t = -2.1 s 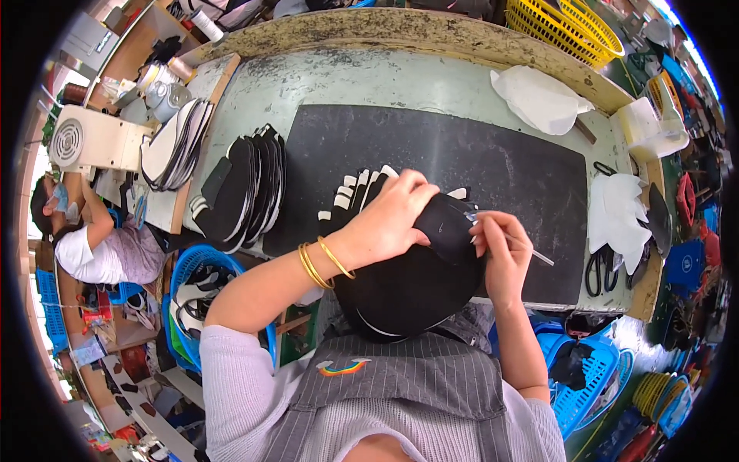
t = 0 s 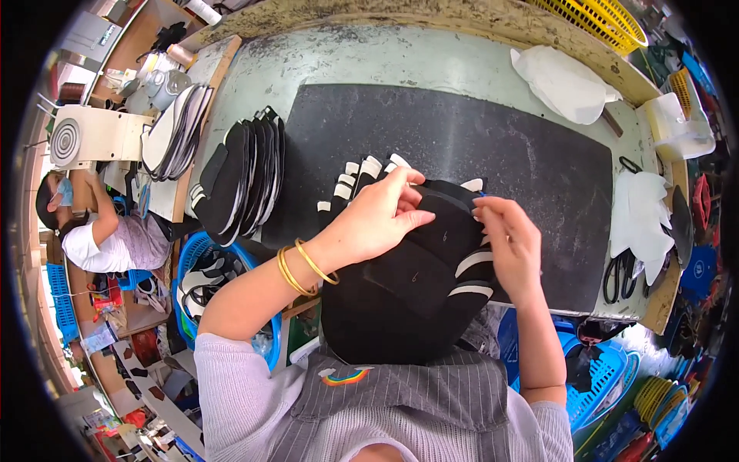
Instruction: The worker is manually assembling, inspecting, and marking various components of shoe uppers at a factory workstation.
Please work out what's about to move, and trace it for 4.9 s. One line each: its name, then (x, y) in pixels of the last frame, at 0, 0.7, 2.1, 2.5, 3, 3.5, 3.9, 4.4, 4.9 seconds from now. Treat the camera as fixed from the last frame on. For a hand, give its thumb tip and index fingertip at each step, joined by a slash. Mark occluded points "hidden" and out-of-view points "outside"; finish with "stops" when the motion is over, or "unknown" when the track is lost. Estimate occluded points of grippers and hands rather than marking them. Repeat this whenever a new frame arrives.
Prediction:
thin marking pen with blue tip: (499, 229) (518, 247) (489, 241) (570, 234) (494, 230) (567, 219) (501, 233) (536, 229) (588, 235)
stack of black shoe uppers with white tips: (402, 268) (374, 290) (404, 257) (400, 244) (402, 238) (411, 233) (405, 239) (417, 241) (331, 263)
small batch of black shoe uppers: hidden hidden hidden hidden hidden hidden (410, 298) (416, 266) (365, 247)
left hand: (425, 218)/(423, 188) (398, 291)/(401, 244) (425, 235)/(427, 179) (409, 281)/(407, 262) (407, 267)/(409, 252) (393, 288)/(393, 278) (395, 291)/(413, 270) (431, 235)/(440, 206) (356, 224)/(344, 195)
right hand: (483, 215)/(479, 204) (487, 224)/(493, 214) (456, 224)/(451, 219) (551, 205)/(537, 195) (460, 221)/(455, 216) (553, 193)/(543, 183) (477, 216)/(470, 209) (526, 196)/(515, 185) (585, 203)/(578, 192)

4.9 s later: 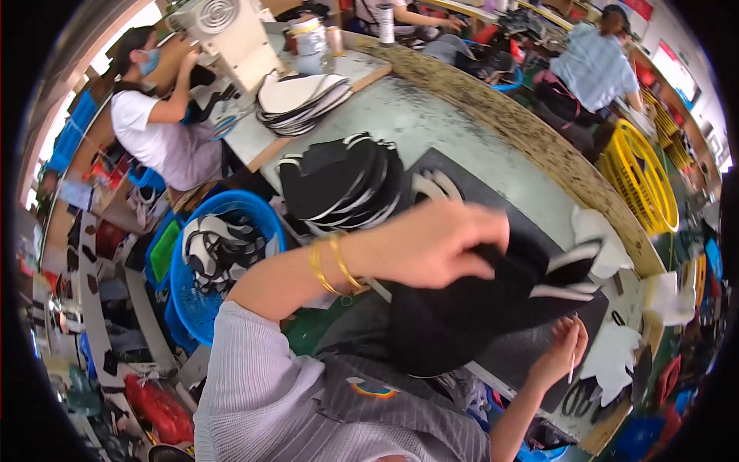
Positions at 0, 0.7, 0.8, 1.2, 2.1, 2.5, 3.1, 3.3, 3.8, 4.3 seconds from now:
thin marking pen with blue tip: (573, 349) (517, 329) (513, 334) (509, 332) (481, 304) (485, 301) (482, 303) (484, 298) (485, 300) (496, 330)
stack of black shoe uppers with white tips: (450, 289) (446, 311) (442, 313) (442, 317) (438, 317) (437, 316) (437, 314) (434, 316) (439, 315) (442, 317)
small batch of black shoe uppers: (473, 289) (333, 173) (333, 173) (333, 173) hidden hidden hidden hidden hidden hidden
left hand: (481, 272)/(491, 252) (423, 274)/(432, 245) (441, 293)/(449, 260) (450, 300)/(462, 265) (447, 292)/(462, 263) (449, 288)/(461, 267) (449, 291)/(461, 266) (447, 289)/(458, 267) (455, 287)/(457, 279) (454, 289)/(457, 280)
right hand: (578, 326)/(576, 318) (512, 316)/(523, 305) (511, 316)/(518, 304) (489, 314)/(486, 305) (472, 290)/(476, 278) (475, 287)/(477, 280) (461, 291)/(465, 288) (463, 281)/(467, 278) (463, 280)/(470, 279) (477, 308)/(486, 308)

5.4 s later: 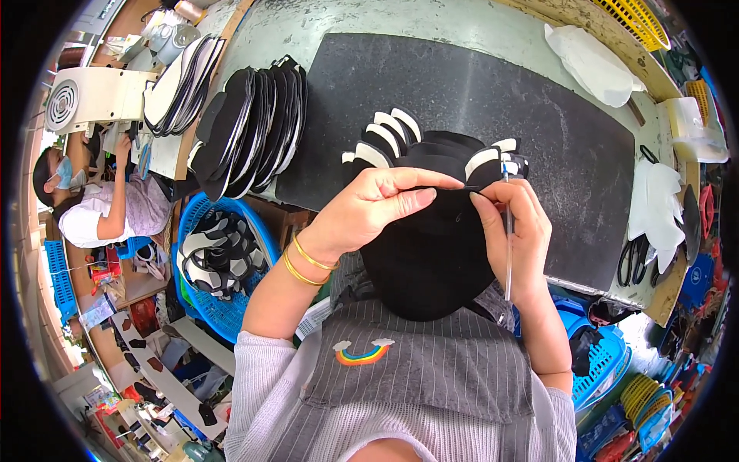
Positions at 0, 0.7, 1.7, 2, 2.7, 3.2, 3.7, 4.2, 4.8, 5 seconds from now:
thin marking pen with blue tip: (509, 231) (539, 227) (506, 189) (493, 194) (519, 174) (512, 172) (506, 172) (521, 156) (507, 177) (508, 174)
stack of black shoe uppers with white tips: (430, 231) (431, 244) (430, 235) (425, 232) (432, 225) (435, 229) (437, 226) (436, 226) (444, 222) (444, 223)
left hand: (434, 200)/(455, 187) (449, 183)/(464, 183) (428, 246)/(427, 232) (425, 224)/(411, 211) (452, 262)/(451, 223) (437, 169)/(410, 127) (454, 244)/(426, 209) (454, 205)/(425, 159) (460, 256)/(439, 205) (464, 235)/(441, 183)
right hand: (476, 198)/(487, 196) (490, 199)/(516, 197) (471, 173)/(459, 163) (456, 183)/(451, 177) (487, 164)/(475, 161) (479, 167)/(467, 165) (470, 166)/(462, 162) (491, 149)/(478, 147) (475, 172)/(468, 169) (475, 177)/(469, 173)

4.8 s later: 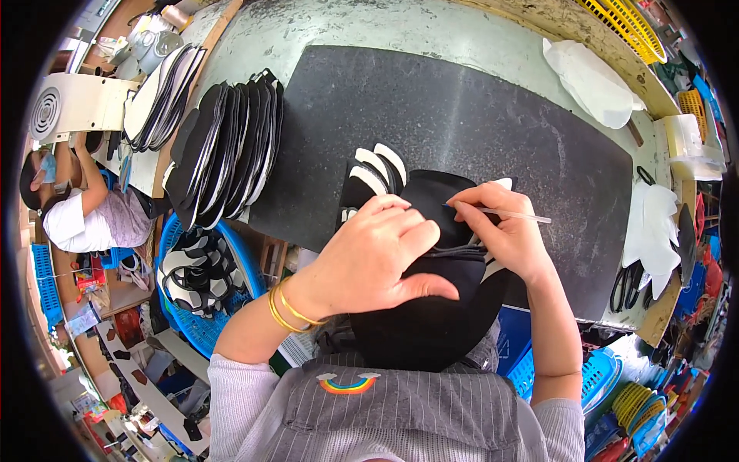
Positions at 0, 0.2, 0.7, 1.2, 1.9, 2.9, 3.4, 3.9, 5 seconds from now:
thin marking pen with blue tip: (499, 213) (500, 209) (548, 195) (513, 213) (488, 221) (493, 225) (490, 225) (503, 200) (525, 189)
stack of black shoe uppers with white tips: (427, 266) (427, 266) (431, 263) (426, 272) (420, 272) (419, 269) (418, 266) (420, 264) (421, 284)
left hand: (444, 301)/(422, 247) (448, 279)/(425, 221) (448, 276)/(418, 216) (433, 342)/(431, 282) (448, 314)/(406, 255) (448, 321)/(410, 248) (447, 325)/(408, 253) (455, 330)/(422, 249) (439, 342)/(444, 262)
right hand: (464, 207)/(456, 202) (463, 212)/(457, 207) (516, 181)/(504, 173) (475, 214)/(464, 210) (453, 226)/(443, 223) (457, 232)/(447, 228) (453, 232)/(444, 230) (464, 207)/(450, 205) (500, 180)/(482, 170)

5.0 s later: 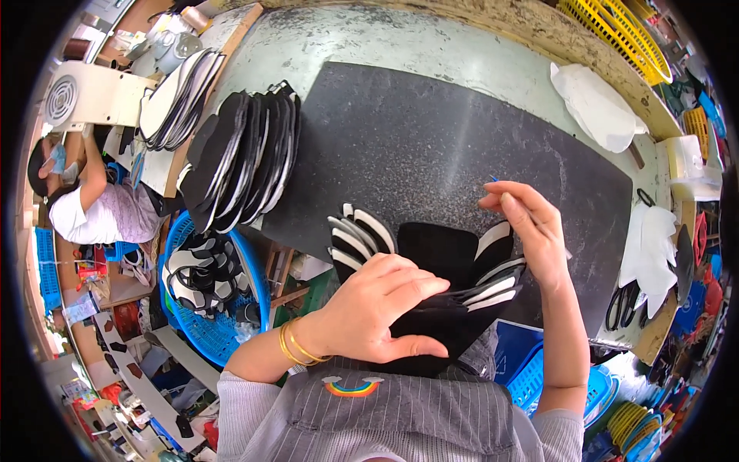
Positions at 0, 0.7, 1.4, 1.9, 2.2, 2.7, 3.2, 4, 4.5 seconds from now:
thin marking pen with blue tip: (525, 210) (499, 89) (471, 23) hidden hidden hidden hidden hidden hidden
stack of black shoe uppers with white tips: (425, 295) (424, 259) (205, 168) (257, 124) (267, 112) (250, 166) (230, 330) (212, 330) (212, 324)
thick pile of black shoe uppers: (240, 157) (240, 157) (240, 157) (249, 160) (257, 148) (221, 193) (227, 336) (211, 341) (205, 331)
left hand: (438, 349)/(447, 275) (359, 321)/(358, 266) (190, 186)/(210, 177) (185, 188)/(215, 167) (192, 190)/(224, 169) (190, 255)/(202, 213) (233, 351)/(238, 334) (220, 338)/(226, 333) (200, 334)/(190, 337)
right hand: (503, 201)/(486, 190) (560, 175)/(534, 146) (472, 40)/(493, 44) (277, 51)/(297, 70) (301, 51)/(313, 68) (279, 92)/(268, 105) (269, 305)/(268, 297) (255, 319)/(265, 302) (279, 312)/(278, 301)

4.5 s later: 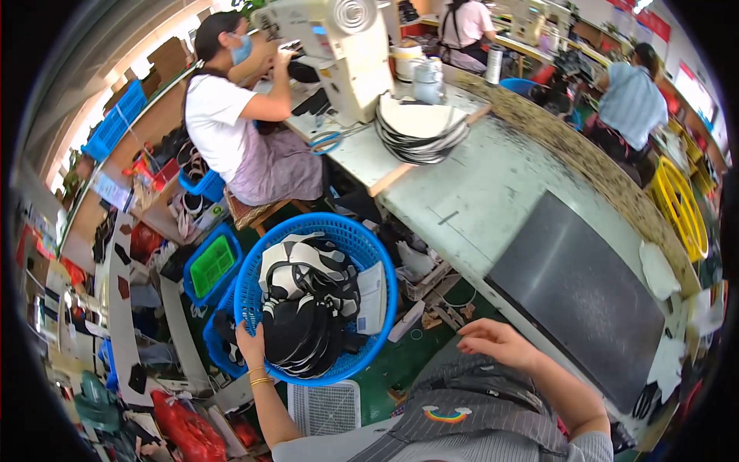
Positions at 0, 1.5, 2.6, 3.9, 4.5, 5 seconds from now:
stack of white shoe uppers with black edges: (420, 128) (440, 155) (568, 220) (568, 220) (587, 218) (575, 222)
stack of thin white lining sheets: (658, 270) (658, 270) (658, 270) (658, 270) (653, 282) (644, 310)
left hand: (258, 325)/(241, 320) (410, 160)/(415, 166) (536, 244)/(545, 225) (590, 330)/(596, 312) (594, 242)/(610, 211) (627, 334)/(639, 311)
right hand: (470, 341)/(461, 334) (587, 333)/(583, 320) (599, 256)/(592, 266) (653, 341)/(649, 347) (655, 302)/(655, 296) (641, 343)/(644, 342)

